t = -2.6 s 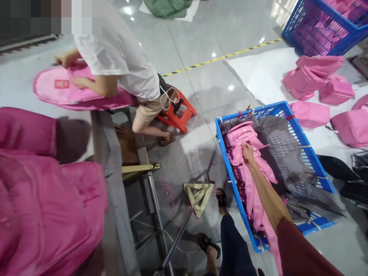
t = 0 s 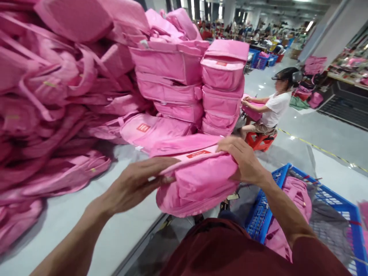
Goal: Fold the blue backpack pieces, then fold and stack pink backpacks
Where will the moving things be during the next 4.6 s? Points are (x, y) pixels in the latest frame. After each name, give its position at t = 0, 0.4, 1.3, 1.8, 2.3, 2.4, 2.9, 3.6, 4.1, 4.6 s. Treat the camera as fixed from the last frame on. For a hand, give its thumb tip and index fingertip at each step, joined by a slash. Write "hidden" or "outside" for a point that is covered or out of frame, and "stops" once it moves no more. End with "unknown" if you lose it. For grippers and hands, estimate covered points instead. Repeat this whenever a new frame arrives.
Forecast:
pink backpack with red label: (195, 172) (202, 185) (192, 162) (191, 161) (192, 165) (192, 166) (188, 181) (221, 188) (244, 185) (241, 176)
left hand: (172, 181)/(181, 168) (178, 158)/(183, 153) (185, 184)/(184, 185) (187, 188)/(185, 185) (175, 178)/(171, 170) (170, 179)/(166, 172) (187, 217)/(184, 220) (215, 212)/(215, 210) (247, 174)/(255, 165) (254, 152)/(247, 159)
right hand: (214, 173)/(212, 148) (208, 169)/(215, 167) (191, 144)/(198, 142) (189, 144)/(196, 142) (190, 149)/(194, 146) (191, 150)/(196, 146) (193, 156)/(195, 149) (241, 181)/(238, 174) (266, 180)/(262, 179) (253, 150)/(258, 159)

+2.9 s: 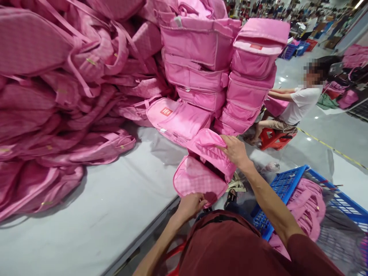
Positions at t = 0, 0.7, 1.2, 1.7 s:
pink backpack with red label: (205, 167) (243, 177) (275, 170) (273, 158)
left hand: (204, 198)/(202, 201) (229, 199)/(230, 197) (267, 168)/(276, 161) (276, 148)/(267, 153)
right hand: (217, 143)/(219, 136) (261, 174)/(258, 167) (286, 177)/(280, 175) (274, 146)/(277, 155)

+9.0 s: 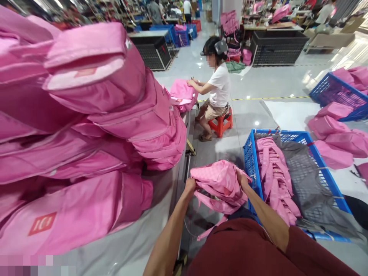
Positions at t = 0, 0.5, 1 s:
pink backpack with red label: (220, 186) (218, 191) (220, 196)
left hand: (200, 176)/(199, 178) (200, 193)/(199, 193) (204, 203)/(198, 190)

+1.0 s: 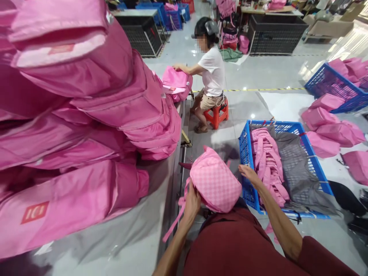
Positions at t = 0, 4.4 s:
pink backpack with red label: (72, 203) (44, 240)
left hand: (198, 188)/(192, 177) (84, 242)/(69, 252)
right hand: (233, 165)/(231, 163) (209, 199)/(210, 195)

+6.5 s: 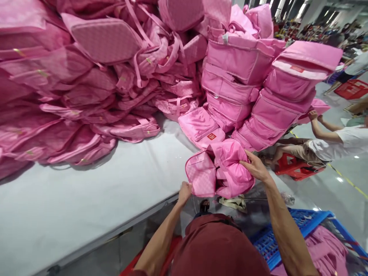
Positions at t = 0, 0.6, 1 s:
pink backpack with red label: (221, 169) (226, 166) (246, 196)
left hand: (193, 182)/(191, 182) (215, 179)/(219, 178) (234, 211)/(237, 214)
right hand: (241, 160)/(238, 148) (227, 171)/(234, 156) (277, 215)/(276, 206)

